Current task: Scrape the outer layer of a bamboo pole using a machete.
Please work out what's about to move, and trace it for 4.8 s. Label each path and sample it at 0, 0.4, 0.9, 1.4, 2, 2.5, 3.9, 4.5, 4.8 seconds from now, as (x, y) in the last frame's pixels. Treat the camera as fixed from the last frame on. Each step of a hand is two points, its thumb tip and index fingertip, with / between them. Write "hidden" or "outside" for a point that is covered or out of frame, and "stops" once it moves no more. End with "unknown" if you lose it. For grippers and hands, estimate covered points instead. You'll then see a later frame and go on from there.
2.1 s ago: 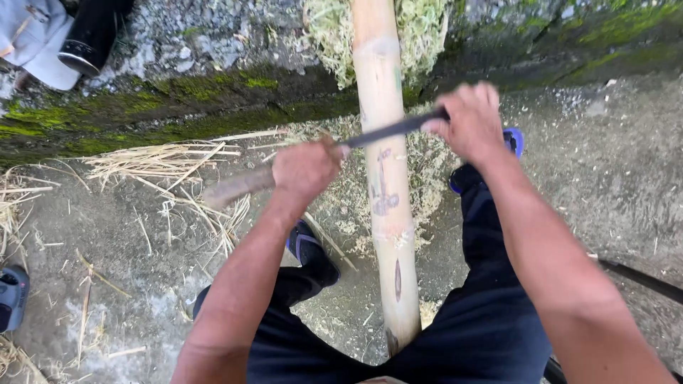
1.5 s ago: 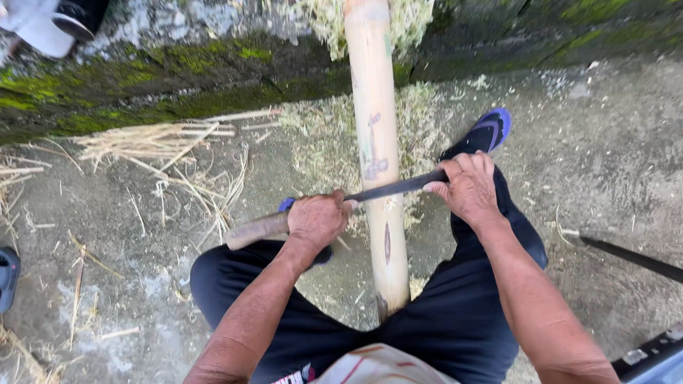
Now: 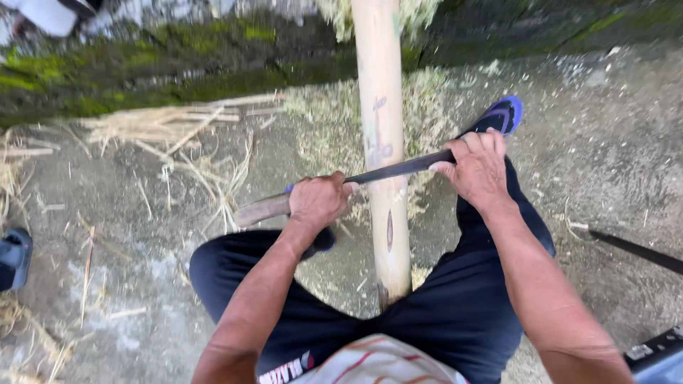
machete with wooden handle: (365, 178) (365, 185) (361, 180) (363, 169) (364, 185) (366, 186) (369, 94) (372, 69) (374, 82)
left hand: (355, 184)/(335, 189) (353, 191)/(335, 195) (353, 182)/(331, 190) (353, 176)/(332, 188) (354, 190)/(333, 198) (356, 190)/(339, 198) (353, 100)/(339, 120) (354, 74)/(335, 93) (352, 89)/(337, 106)
right hand: (430, 166)/(447, 146) (431, 181)/(446, 159) (426, 174)/(439, 154) (426, 164)/(441, 141) (426, 173)/(438, 158) (426, 175)/(441, 154) (430, 83)/(470, 76) (433, 64)/(473, 50) (426, 74)/(464, 49)

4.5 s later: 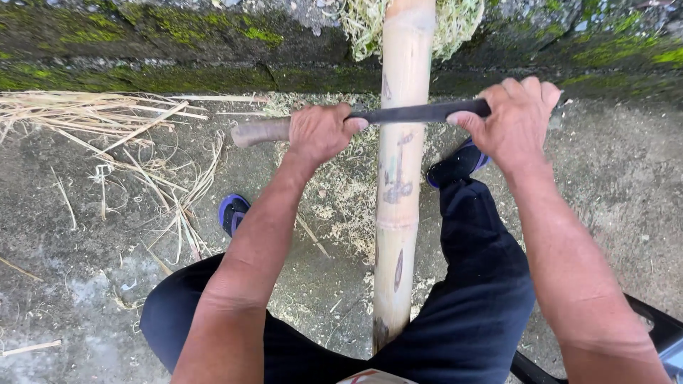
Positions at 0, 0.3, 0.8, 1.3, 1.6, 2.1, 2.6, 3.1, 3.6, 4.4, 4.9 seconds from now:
machete with wooden handle: (386, 115) (389, 130) (391, 132) (394, 107) (394, 184) (391, 114) (373, 228) (381, 128) (376, 144) (367, 187) (374, 172)
left hand: (369, 119)/(340, 131) (365, 134)/(340, 145) (367, 138)/(346, 148) (366, 123)/(349, 136) (363, 186)/(358, 187) (369, 121)/(347, 136) (356, 237)/(333, 239) (365, 135)/(337, 147) (354, 152)/(328, 158) (344, 197)/(321, 206) (350, 172)/(332, 183)
right hand: (450, 123)/(487, 115) (447, 135)/(484, 117) (449, 138)/(481, 130) (448, 105)/(489, 92) (429, 187)/(472, 174) (452, 112)/(488, 97) (423, 235)/(448, 215) (445, 137)/(474, 132) (426, 152)/(462, 132) (420, 191)/(445, 176) (423, 173)/(450, 160)

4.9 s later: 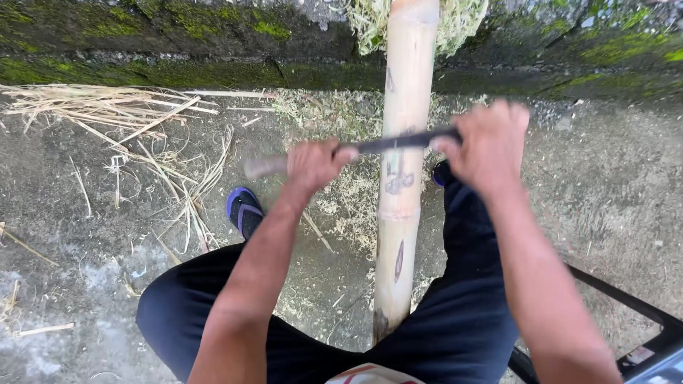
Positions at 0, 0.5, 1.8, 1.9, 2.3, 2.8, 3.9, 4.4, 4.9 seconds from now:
machete with wooden handle: (378, 145) (382, 96) (377, 190) (378, 214) (383, 201) (381, 214) (400, 219) (399, 223) (402, 168)
left hand: (354, 146)/(336, 159) (359, 106)/(341, 121) (356, 194)/(338, 205) (359, 217)/(343, 224) (361, 203)/(345, 212) (372, 220)/(343, 220) (347, 223)/(333, 216) (342, 217)/(329, 222) (353, 167)/(338, 150)
right hand: (427, 145)/(455, 131) (431, 86)/(462, 75) (418, 189)/(439, 180) (422, 222)/(442, 200) (434, 207)/(455, 191) (442, 220)/(462, 203) (478, 208)/(477, 204) (485, 219)/(481, 204) (497, 139)/(489, 131)

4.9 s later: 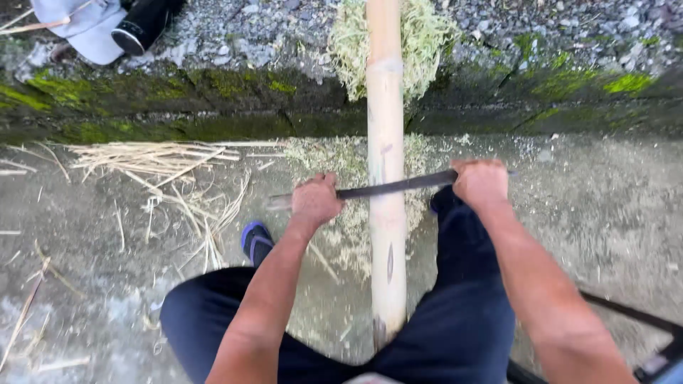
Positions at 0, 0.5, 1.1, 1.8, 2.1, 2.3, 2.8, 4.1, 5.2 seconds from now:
machete with wooden handle: (384, 189) (383, 219) (372, 233) (365, 124) (366, 62) (368, 66) (369, 114) (371, 76) (368, 85)
left hand: (341, 189)/(329, 176) (355, 238)/(345, 242) (358, 238)/(351, 254) (349, 130)/(331, 149) (349, 67)/(328, 88) (354, 73)/(331, 92) (353, 114)/(332, 132) (358, 82)/(334, 97) (351, 95)/(330, 111)
right hand: (462, 160)/(456, 154) (447, 226)/(452, 208) (425, 223)/(440, 208) (415, 116)/(433, 105) (421, 57)/(442, 43) (423, 63)/(443, 46) (419, 114)/(443, 111) (423, 69)/(443, 61) (415, 81)/(435, 64)

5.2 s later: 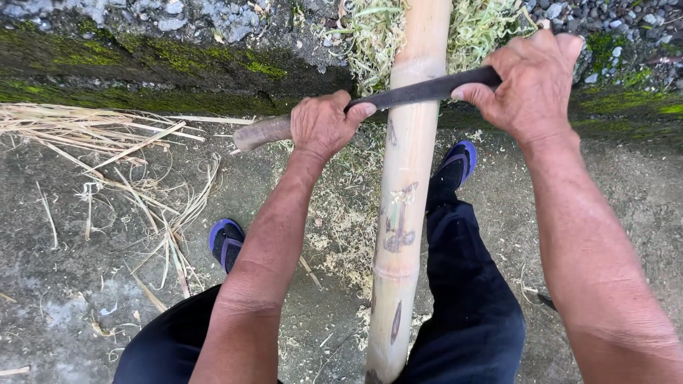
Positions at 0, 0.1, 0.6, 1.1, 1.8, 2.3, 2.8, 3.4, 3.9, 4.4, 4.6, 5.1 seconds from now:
machete with wooden handle: (399, 96) (396, 113) (395, 143) (401, 98) (396, 158) (396, 76) (391, 90) (377, 154) (389, 101) (376, 188) (379, 153) (385, 144)
left hand: (376, 110)/(343, 119) (371, 123)/(344, 136) (367, 149)/(343, 162) (376, 109)/(349, 123) (368, 162)/(343, 174) (373, 95)/(343, 113) (376, 93)/(339, 111) (363, 160)/(331, 174) (370, 107)/(337, 121) (356, 191)/(327, 200) (357, 158)/(328, 170) (363, 158)/(335, 165)
right hand: (462, 102)/(490, 81) (458, 111)/(485, 102) (443, 144)/(481, 139) (471, 98)/(496, 76) (448, 165)/(480, 150) (452, 76)/(479, 54) (454, 88)/(480, 78) (437, 163)/(463, 149) (446, 104)/(477, 102) (432, 195)/(460, 179) (434, 162)/(468, 152) (434, 149)/(466, 131)

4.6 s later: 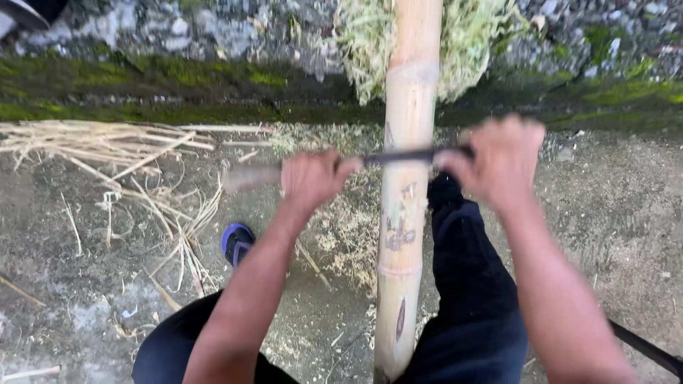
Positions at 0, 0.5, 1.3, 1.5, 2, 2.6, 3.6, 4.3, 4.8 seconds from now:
machete with wooden handle: (380, 159) (385, 151) (391, 133) (385, 205) (386, 170) (387, 164) (372, 241) (375, 83) (366, 100)
left hand: (358, 165)/(330, 177) (364, 165)/(337, 172) (366, 147)/(337, 159) (359, 213)/(336, 221) (365, 183)/(337, 188) (369, 169)/(339, 179) (355, 239)/(329, 244) (373, 90)/(335, 93) (362, 103)/(328, 113)
right hand: (435, 167)/(470, 155) (433, 155)/(467, 136) (442, 134)/(475, 126) (435, 215)/(464, 200) (440, 181)/(469, 164) (447, 172)/(470, 157) (430, 242)/(451, 225) (440, 84)/(468, 48) (435, 103)/(455, 77)

